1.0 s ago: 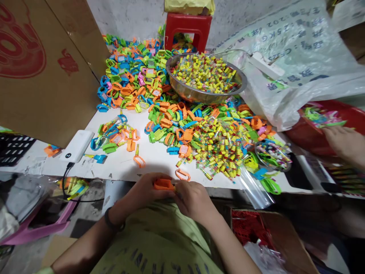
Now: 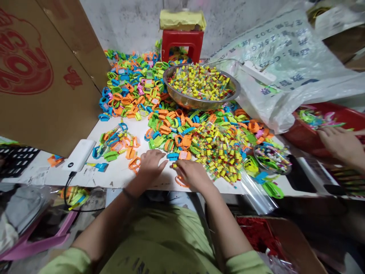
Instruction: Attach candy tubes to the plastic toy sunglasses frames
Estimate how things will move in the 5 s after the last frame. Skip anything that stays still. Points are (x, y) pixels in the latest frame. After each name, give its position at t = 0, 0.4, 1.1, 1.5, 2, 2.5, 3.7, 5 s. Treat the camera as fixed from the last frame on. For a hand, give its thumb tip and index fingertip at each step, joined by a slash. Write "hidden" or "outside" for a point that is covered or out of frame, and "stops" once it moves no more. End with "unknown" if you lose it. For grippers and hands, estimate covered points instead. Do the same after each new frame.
blue plastic toy frame: (173, 156) (171, 161) (164, 179) (163, 183) (165, 185) (160, 189) (121, 158) (121, 158)
yellow-labelled candy tube: hidden (191, 177) (182, 181) (182, 184) (178, 183) (175, 189) (140, 158) (140, 158)
yellow-labelled candy tube: hidden hidden hidden hidden hidden hidden (186, 177) (174, 190)
left hand: (165, 161)/(164, 155) (173, 165)/(169, 165) (173, 185)/(173, 173) (172, 187)/(172, 175) (172, 190)/(172, 176) (166, 190)/(168, 177) (166, 166)/(162, 157) (165, 177)/(163, 166)
right hand: (178, 167)/(177, 166) (190, 177)/(186, 176) (181, 183)/(181, 180) (181, 186)/(179, 183) (178, 189)/(176, 186) (174, 189)/(174, 186) (185, 180)/(187, 178) (174, 188)/(171, 185)

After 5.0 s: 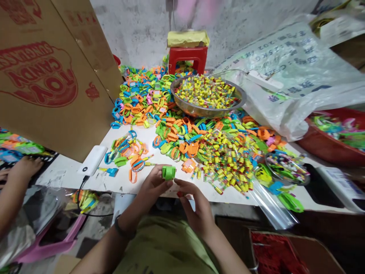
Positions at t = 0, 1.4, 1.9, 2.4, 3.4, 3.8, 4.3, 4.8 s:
green plastic toy frame: (168, 173) (169, 193) (151, 166) (148, 166) (142, 167) stops
yellow-labelled candy tube: (184, 195) (183, 200) (161, 166) (158, 164) (151, 161) stops
yellow plastic toy frame: hidden hidden hidden hidden (172, 172) (170, 178) (170, 183) (169, 189)
yellow-labelled candy tube: hidden hidden hidden hidden (186, 185) (184, 184) (184, 185) (180, 191)
left hand: (175, 182)/(172, 171) (179, 198)/(179, 194) (153, 169)/(155, 161) (161, 158)/(160, 153) (170, 172)/(170, 160) (177, 186)/(167, 163) (177, 192)/(172, 169) (177, 190)/(172, 179)
right hand: (183, 194)/(180, 190) (181, 203)/(181, 204) (202, 179)/(197, 175) (197, 176)/(193, 174) (181, 185)/(179, 179) (185, 187)/(185, 184) (186, 189)/(183, 186) (182, 193)/(181, 194)

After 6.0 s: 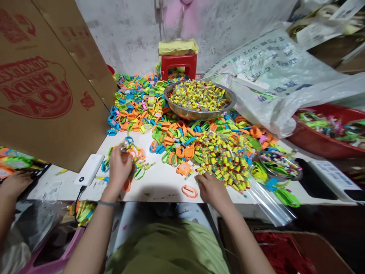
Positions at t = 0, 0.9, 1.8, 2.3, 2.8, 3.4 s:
orange plastic toy frame: hidden (174, 171) (166, 181) (167, 186) (165, 186) (171, 189)
yellow-labelled candy tube: hidden (195, 187) (188, 187) hidden hidden (185, 199)
orange plastic toy frame: (184, 169) (184, 181) (180, 174) stops
left hand: (131, 154)/(127, 144) (170, 168)/(174, 165) (175, 192)/(167, 169) (177, 198)/(171, 176) (172, 189)/(166, 180) (171, 192)/(172, 182)
right hand: (202, 182)/(196, 178) (190, 185)/(188, 183) (186, 188)/(183, 188) (177, 195)/(173, 196) (170, 197)/(169, 196) (175, 194)/(174, 198)

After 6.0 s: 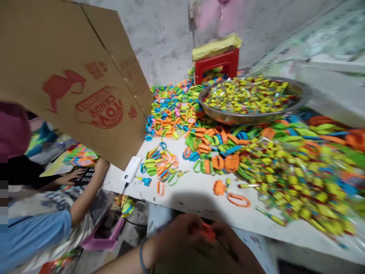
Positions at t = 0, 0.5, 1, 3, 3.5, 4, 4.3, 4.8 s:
orange plastic toy frame: (206, 231) (203, 202) (204, 207) hidden hidden hidden hidden hidden
green plastic toy frame: hidden hidden hidden hidden hidden (212, 199) (216, 206) (210, 220)
yellow-labelled candy tube: hidden hidden hidden hidden (237, 227) (240, 215) (235, 217) (227, 222)
left hand: (207, 240)/(208, 231) (211, 211)/(207, 197) (212, 214)/(206, 201) (194, 187)/(195, 177) (201, 168)/(198, 160) (213, 204)/(211, 192) (217, 207)/(214, 198) (220, 232)/(222, 212)
right hand: (214, 232)/(210, 229) (233, 212)/(229, 216) (225, 216)/(223, 212) unknown

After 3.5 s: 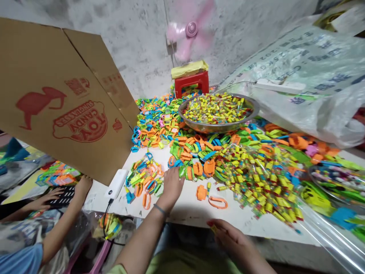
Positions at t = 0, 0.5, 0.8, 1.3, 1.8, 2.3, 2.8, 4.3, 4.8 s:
green plastic toy frame: hidden (193, 205) (196, 211) (192, 227) (191, 228) (190, 227) (185, 233) hidden hidden
yellow-labelled candy tube: (215, 229) (216, 217) (212, 220) (206, 225) (204, 228) (201, 226) (201, 246) hidden hidden
orange plastic toy frame: (201, 193) (201, 193) (201, 193) (201, 193) (201, 193) (201, 193) (201, 193) (184, 202) (188, 212)
yellow-labelled candy tube: hidden hidden hidden hidden hidden hidden hidden (214, 214) (205, 215)
left hand: (184, 176)/(181, 168) (193, 210)/(192, 198) (196, 211)/(195, 204) (201, 238)/(202, 217) (200, 239)/(201, 219) (199, 238)/(199, 219) (197, 239)/(200, 238) (189, 208)/(185, 192) (196, 220)/(185, 200)
right hand: (217, 225)/(208, 222) (218, 219)/(209, 213) (205, 228)/(197, 222) (208, 227)/(203, 223) (206, 230)/(200, 227) (205, 230)/(198, 225) (200, 245)/(202, 252) (211, 213)/(207, 211) (205, 217)/(203, 213)

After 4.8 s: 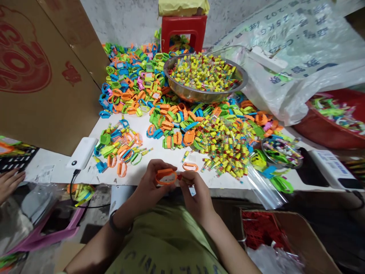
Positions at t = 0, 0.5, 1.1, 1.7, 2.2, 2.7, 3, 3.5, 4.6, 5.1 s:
yellow-labelled candy tube: (182, 179) (175, 191) hidden hidden hidden hidden hidden hidden hidden hidden
green plastic toy frame: hidden hidden hidden (163, 153) (168, 174) (168, 182) (169, 184) (167, 187) hidden hidden
yellow-labelled candy tube: hidden hidden hidden (192, 176) (180, 182) (186, 183) (183, 183) (178, 188) hidden hidden
orange plastic toy frame: hidden hidden hidden hidden (170, 147) (170, 147) (170, 147) (170, 147) (170, 147) (165, 153)
left hand: (174, 184)/(165, 168) (173, 186)/(167, 170) (148, 149)/(148, 140) (168, 158)/(165, 147) (171, 180)/(169, 168) (178, 188)/(174, 172) (177, 191)/(176, 176) (175, 193)/(174, 177) (159, 149)/(162, 140) (171, 157)/(166, 157)
right hand: (182, 181)/(181, 177) (173, 191)/(172, 193) (201, 170)/(202, 171) (193, 178)/(188, 172) (177, 183)/(174, 179) (185, 184)/(182, 181) (185, 185)/(182, 183) (176, 194)/(173, 185) (204, 162)/(204, 159) (205, 167)/(202, 164)

